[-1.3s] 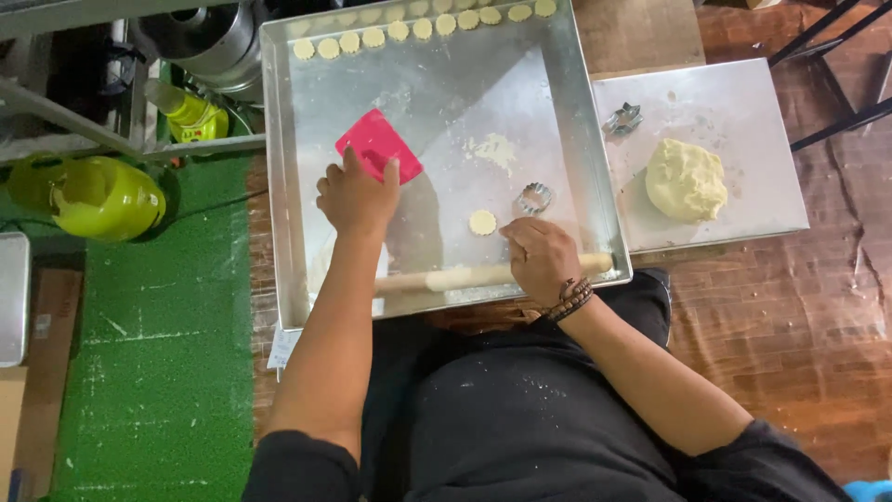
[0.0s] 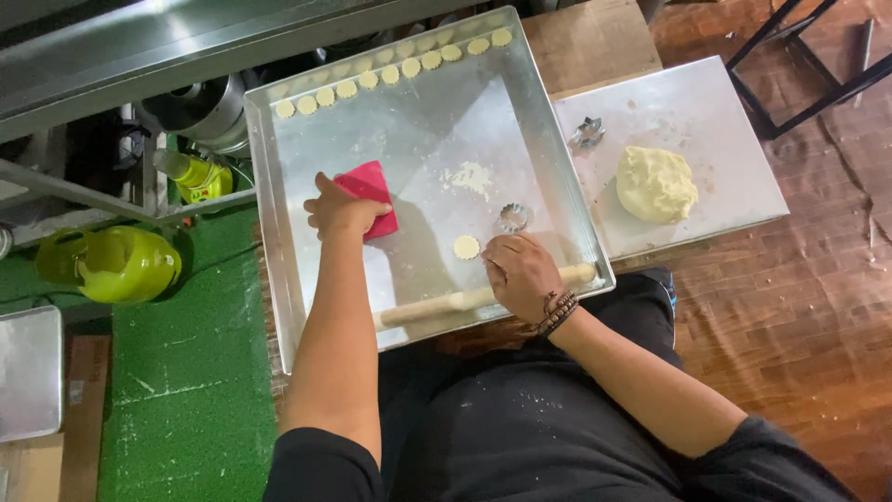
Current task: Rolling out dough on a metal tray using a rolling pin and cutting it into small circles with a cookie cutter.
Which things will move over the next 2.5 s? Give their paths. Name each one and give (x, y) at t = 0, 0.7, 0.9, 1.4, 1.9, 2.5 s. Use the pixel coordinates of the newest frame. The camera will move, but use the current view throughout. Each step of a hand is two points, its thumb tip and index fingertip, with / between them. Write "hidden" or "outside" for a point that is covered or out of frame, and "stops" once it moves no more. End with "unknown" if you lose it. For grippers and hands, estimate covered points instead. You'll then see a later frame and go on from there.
pink plastic dough scraper: (367, 198) (400, 230) (413, 229) (423, 238) (429, 255) (436, 225)
left hand: (388, 213)/(323, 182) (407, 240)/(378, 232) (415, 234)/(387, 230) (436, 246)/(401, 243) (433, 259)/(403, 256) (442, 227)/(414, 228)

